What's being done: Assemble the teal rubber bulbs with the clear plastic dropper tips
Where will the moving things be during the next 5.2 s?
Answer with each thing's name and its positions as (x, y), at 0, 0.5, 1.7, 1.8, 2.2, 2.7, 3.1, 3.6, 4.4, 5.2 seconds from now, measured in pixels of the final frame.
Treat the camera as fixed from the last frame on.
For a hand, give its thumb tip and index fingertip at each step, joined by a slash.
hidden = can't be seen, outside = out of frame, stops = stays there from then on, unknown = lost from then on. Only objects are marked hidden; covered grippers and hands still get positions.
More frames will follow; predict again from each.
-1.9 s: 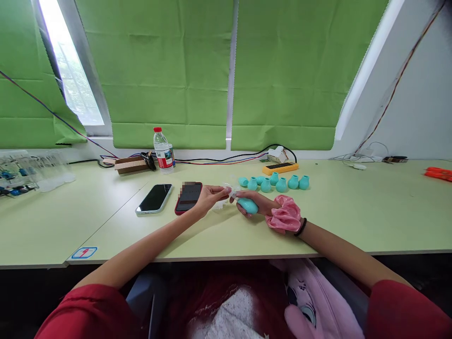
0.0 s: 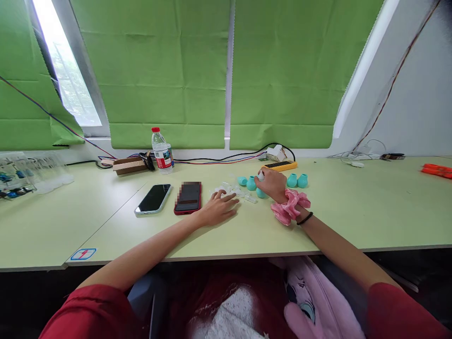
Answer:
left hand: (235, 212)/(240, 203) (236, 212)/(241, 207) (231, 206)/(235, 205) (230, 206)/(235, 205) (229, 202)/(234, 199) (225, 200)/(228, 197) (225, 199)/(227, 196) (221, 188)/(225, 184) (223, 195)/(225, 193) (226, 199)/(229, 196)
right hand: (256, 177)/(260, 175) (241, 189)/(239, 187) (239, 198)/(238, 194) (240, 198)/(238, 196) (237, 197)/(234, 194) (233, 205)/(228, 193) (236, 200)/(232, 194) (231, 208)/(224, 197) (245, 190)/(243, 189) (253, 200)/(247, 194)

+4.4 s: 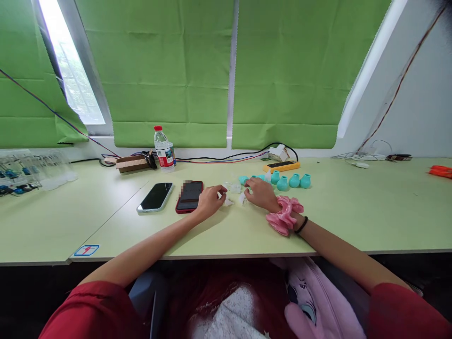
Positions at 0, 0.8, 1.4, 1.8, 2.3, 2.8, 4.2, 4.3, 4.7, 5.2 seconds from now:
clear plastic dropper tip: hidden (264, 212) (264, 212) (256, 201) (239, 188) (237, 192) stops
left hand: (224, 195)/(227, 193) (227, 198)/(231, 196) (230, 205)/(234, 203) (231, 204)/(235, 203) (232, 198)/(233, 196) (235, 201)/(234, 196) (235, 199)/(235, 196) stops
right hand: (247, 190)/(244, 188) (254, 200)/(249, 194) (257, 199)/(253, 194) (258, 208)/(253, 205) (240, 191)/(239, 188) (238, 197)/(234, 190) stops

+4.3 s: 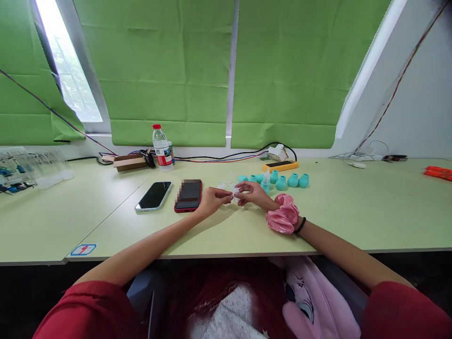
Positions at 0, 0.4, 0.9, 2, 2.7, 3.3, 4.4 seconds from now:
teal rubber bulb: (254, 179) (254, 179) (254, 179) (254, 179) (254, 179) (254, 179) (235, 184)
clear plastic dropper tip: (235, 191) (235, 192) (235, 192) (238, 192) (235, 197) (233, 196) (227, 186)
left hand: (234, 198)/(234, 195) (235, 197)/(234, 194) (234, 196)/(234, 195) (234, 194)/(235, 192) (236, 197)/(236, 201) (232, 192)/(232, 197) (227, 184)/(228, 189)
right hand: (236, 195)/(236, 188) (236, 195)/(235, 189) (236, 194)/(236, 188) (236, 195)/(237, 190) (236, 203)/(237, 196) (241, 187)/(241, 177) (244, 185)/(239, 186)

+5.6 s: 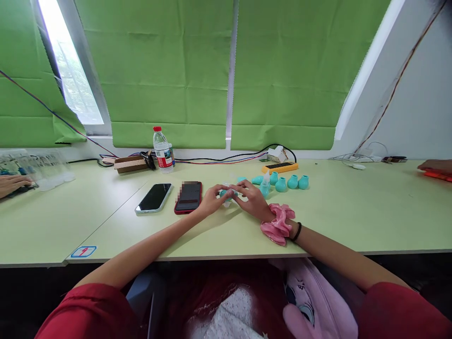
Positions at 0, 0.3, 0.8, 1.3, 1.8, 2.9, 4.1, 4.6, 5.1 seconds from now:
teal rubber bulb: (225, 194) (224, 194) (222, 190) (222, 195) (230, 202) (223, 198) (218, 190) (219, 191) (220, 195)
clear plastic dropper tip: (233, 190) (232, 192) (242, 183) (236, 193) hidden (237, 195) (232, 189) (231, 189) (235, 192)
left hand: (233, 193)/(232, 190) (233, 195)/(231, 190) (227, 194)/(227, 188) (234, 200)/(231, 193) (239, 206)/(240, 195) (237, 200)/(236, 201) (229, 192)/(227, 187) (229, 194)/(226, 188) (232, 198)/(230, 192)
right hand: (234, 196)/(228, 188) (235, 194)/(232, 188) (240, 185)/(240, 184) (236, 194)/(235, 196) (238, 188)/(240, 196) (235, 198)/(240, 203) (235, 191)/(235, 193) (234, 197)/(233, 194) (240, 197)/(237, 191)

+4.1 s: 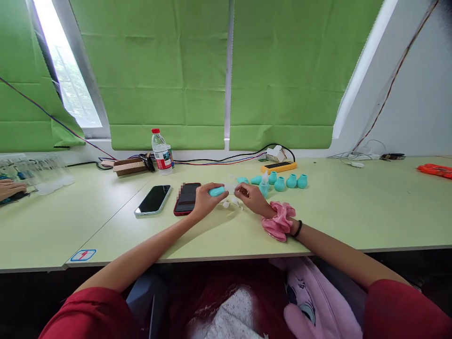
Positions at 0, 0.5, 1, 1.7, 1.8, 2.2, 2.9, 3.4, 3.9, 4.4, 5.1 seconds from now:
teal rubber bulb: (218, 191) (218, 192) (219, 196) (219, 196) (219, 197) (222, 202) (223, 202) (224, 202) (225, 205) (227, 202) (249, 184)
clear plastic dropper tip: (232, 189) (231, 190) (235, 193) (234, 196) (234, 197) (235, 199) (236, 197) (236, 196) (239, 203) (238, 196) (253, 175)
left hand: (228, 192)/(226, 188) (228, 194)/(225, 189) (231, 199)/(230, 193) (231, 201)/(230, 195) (231, 202)/(230, 196) (233, 205)/(232, 198) (232, 203)/(232, 195) (233, 203)/(233, 194) (233, 210)/(236, 203) (234, 204)/(235, 195) (236, 209)/(240, 198)
right hand: (235, 191)/(234, 193) (233, 198)/(232, 194) (239, 197)/(236, 191) (239, 200)/(235, 196) (240, 201)/(237, 199) (239, 202)/(241, 204) (240, 193)/(240, 199) (238, 191)/(239, 198) (238, 197)/(240, 201) (237, 190)/(240, 196) (249, 175)/(249, 175)

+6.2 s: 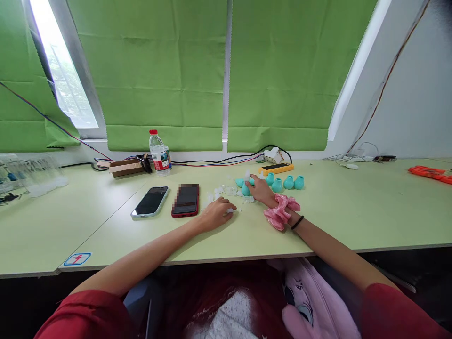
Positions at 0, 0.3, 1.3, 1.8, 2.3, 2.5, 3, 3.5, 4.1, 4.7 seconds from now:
left hand: (233, 213)/(237, 211) (228, 211)/(236, 209) (227, 206)/(233, 203) (216, 196)/(214, 196) (223, 207)/(226, 202) (225, 209)/(229, 200) (230, 205)/(234, 193) (234, 206)/(237, 197) (234, 197)/(237, 192) (229, 203)/(236, 197)
right hand: (247, 182)/(250, 176) (246, 182)/(250, 171) (235, 210)/(232, 205) (239, 210)/(234, 206) (238, 207)/(233, 206) (241, 206)/(234, 206) (240, 205)/(235, 207) (239, 205)/(235, 206) (241, 203)/(236, 204) (236, 210)/(232, 209)

